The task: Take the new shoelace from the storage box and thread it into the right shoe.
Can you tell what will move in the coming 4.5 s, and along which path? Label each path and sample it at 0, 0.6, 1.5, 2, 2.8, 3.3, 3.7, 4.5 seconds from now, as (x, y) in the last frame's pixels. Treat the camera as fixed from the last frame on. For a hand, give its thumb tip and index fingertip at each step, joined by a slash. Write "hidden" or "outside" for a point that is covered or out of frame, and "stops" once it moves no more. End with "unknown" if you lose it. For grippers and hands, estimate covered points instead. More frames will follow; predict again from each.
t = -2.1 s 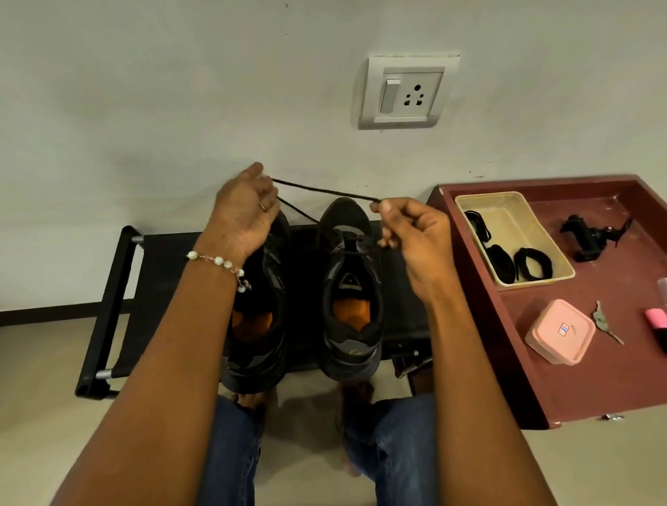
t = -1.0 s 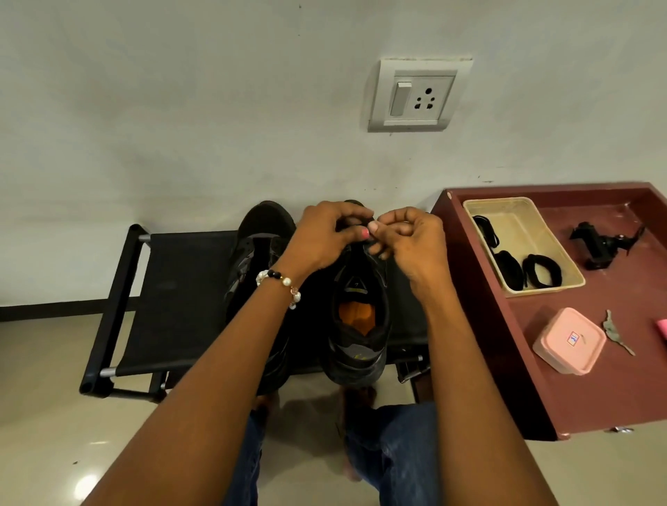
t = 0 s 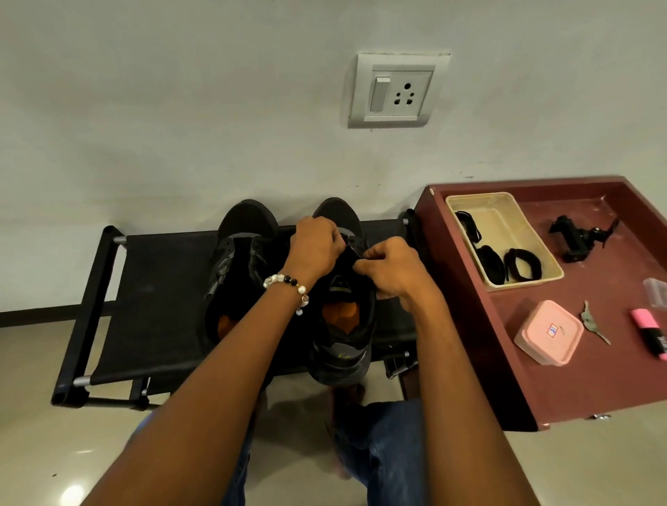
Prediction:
black shoelace: (349, 245) (354, 248) (363, 246) (367, 239) (358, 249) (359, 250) (400, 234) (391, 243)
left hand: (336, 237)/(332, 248) (338, 242)/(342, 256) (351, 241)/(347, 238) (354, 272)/(308, 253) (344, 270)/(306, 248) (338, 271)/(305, 248) stops
right hand: (355, 263)/(362, 268) (353, 264)/(360, 272) (380, 235)/(372, 241) (372, 235)/(372, 232) (360, 249)/(363, 250) (362, 251)/(364, 251) (454, 232)/(441, 224) (427, 241)/(425, 249)

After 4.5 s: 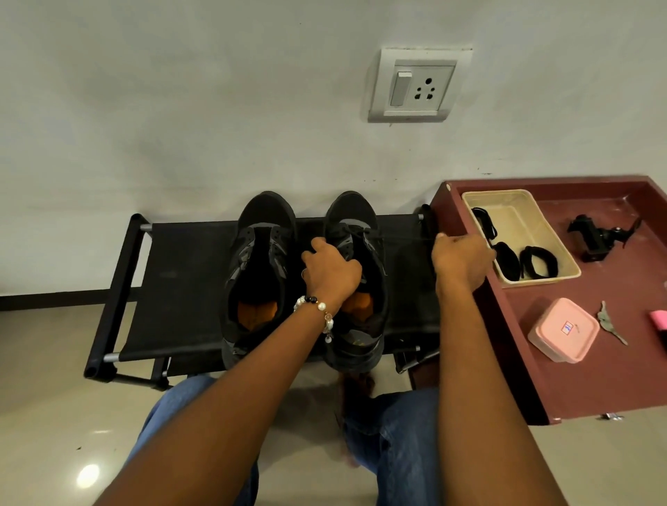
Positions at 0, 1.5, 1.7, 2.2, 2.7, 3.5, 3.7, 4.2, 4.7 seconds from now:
black shoelace: (406, 237) (359, 239) (354, 241) (350, 238) (346, 238) (311, 210) (323, 225) (329, 210) (343, 237)
left hand: (350, 263)/(321, 240) (359, 252)/(344, 234) (354, 247)/(341, 231) (359, 245)/(347, 238) (338, 234)/(339, 230) (267, 179)/(274, 178) (317, 203)/(318, 205) (307, 184)/(319, 191) (340, 240)/(339, 235)
right hand: (443, 236)/(440, 243) (365, 235)/(365, 234) (357, 240)/(358, 242) (357, 240)/(352, 241) (349, 241)/(349, 245) (363, 276)/(389, 264) (368, 276)/(374, 276) stops

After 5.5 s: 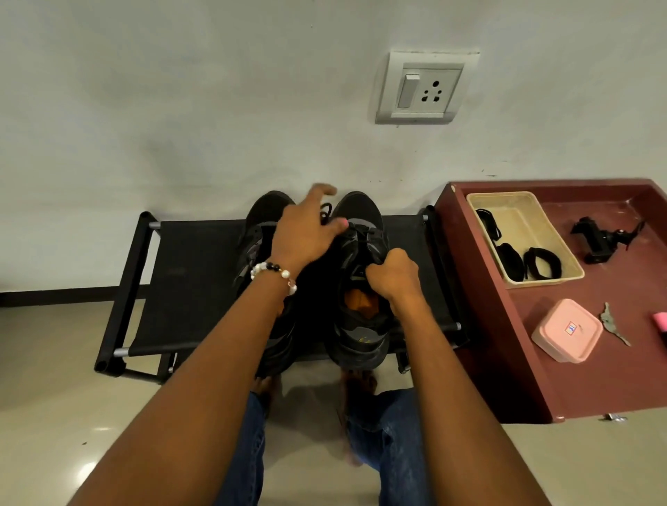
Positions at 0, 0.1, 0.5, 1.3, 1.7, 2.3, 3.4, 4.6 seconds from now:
black shoelace: (328, 214) (348, 237) (339, 232) (349, 234) (346, 225) (342, 190) (341, 199) (372, 242)
left hand: (346, 218)/(336, 198) (348, 239)/(341, 232) (332, 222)/(341, 228) (344, 229)/(337, 230) (337, 210)/(337, 222) (326, 148)/(340, 139) (291, 188)/(297, 194) (359, 237)/(358, 247)
right hand: (372, 268)/(378, 270) (373, 266)/(379, 268) (376, 265)/(379, 268) (373, 264)/(379, 268) (374, 265)/(378, 269) (312, 243)/(311, 234) (415, 210)/(403, 217) (377, 252)/(378, 256)

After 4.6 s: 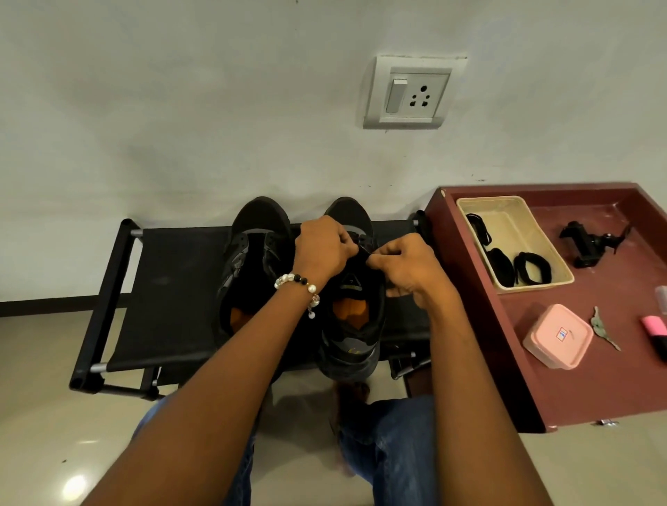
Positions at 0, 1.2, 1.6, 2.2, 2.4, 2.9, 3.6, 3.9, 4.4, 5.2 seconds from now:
black shoelace: (362, 249) (396, 235) (372, 253) (387, 237) (388, 247) (413, 239) (392, 259) (384, 249) (399, 241) (365, 247)
left hand: (348, 244)/(348, 254) (366, 256)/(350, 247) (363, 282)/(320, 255) (359, 282)/(323, 269) (352, 280)/(324, 270) (347, 282)/(324, 273) (343, 281)/(328, 283) (344, 279)/(330, 283) (368, 270)/(333, 278) (364, 266)/(341, 251)
right hand: (367, 259)/(368, 264) (436, 227)/(424, 220) (377, 253)/(379, 253) (403, 218)/(399, 217) (379, 249)/(385, 260) (439, 209)/(435, 214) (402, 257)/(419, 260) (376, 252)/(372, 255) (412, 234)/(414, 216) (368, 241)/(367, 230)

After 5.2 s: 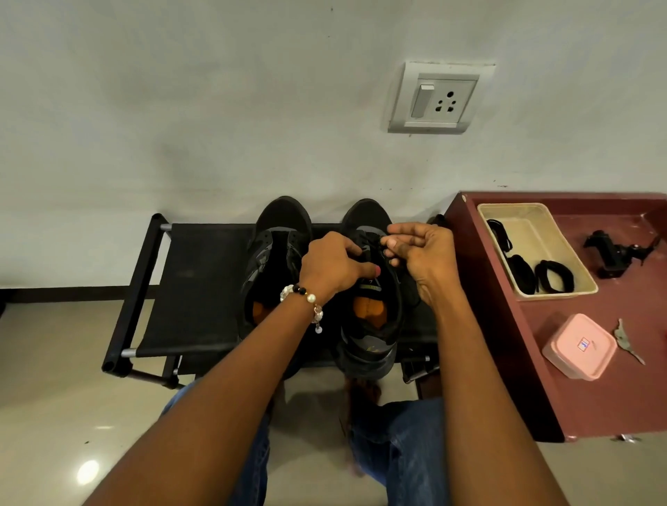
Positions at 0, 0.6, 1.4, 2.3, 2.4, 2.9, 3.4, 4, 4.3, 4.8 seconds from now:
black shoelace: (385, 248) (383, 231) (365, 237) (368, 252) (367, 251) (365, 250) (365, 251) (362, 247) (343, 224) (357, 251)
left hand: (384, 266)/(361, 251) (373, 221)/(376, 237) (365, 225)/(357, 212) (367, 263)/(359, 247) (366, 263)/(360, 247) (358, 248)/(360, 244) (359, 246)/(359, 242) (349, 240)/(352, 243) (313, 209)/(322, 207) (351, 254)/(343, 257)
right hand: (388, 242)/(388, 231) (394, 229)/(395, 214) (365, 242)/(362, 228) (375, 249)/(373, 254) (374, 252)/(371, 255) (368, 251)/(366, 257) (371, 252)/(374, 269) (361, 252)/(375, 243) (374, 287)/(399, 273) (383, 289)/(386, 289)

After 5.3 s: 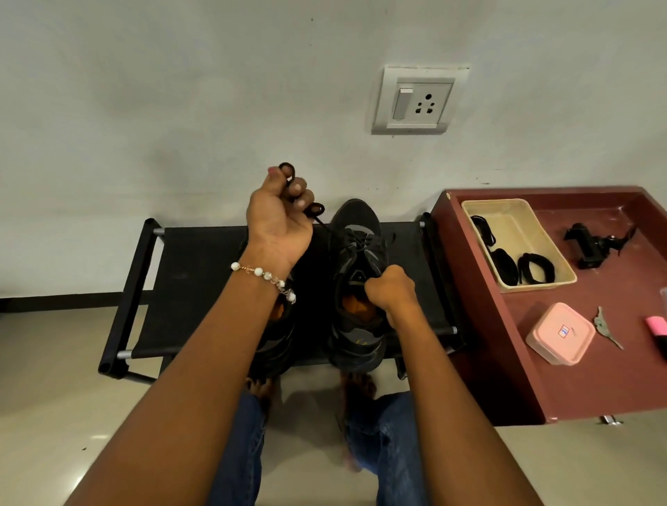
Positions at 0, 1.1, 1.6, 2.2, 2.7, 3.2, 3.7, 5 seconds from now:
black shoelace: (316, 212) (317, 209) (348, 241) (352, 246) (337, 217) (331, 200) (360, 217) (363, 237)
left hand: (281, 166)/(291, 174) (334, 200)/(321, 202) (342, 234)/(322, 255) (344, 240)/(333, 250) (324, 191)/(331, 193) (305, 164)/(319, 150) (359, 222)/(364, 210) (358, 227)/(356, 232)
right hand: (371, 283)/(373, 284) (373, 280)/(375, 283) (373, 280)/(375, 281) (373, 279)/(375, 281) (360, 268)/(367, 255) (332, 240)/(323, 246) (375, 209)/(366, 223) (360, 254)/(373, 251)

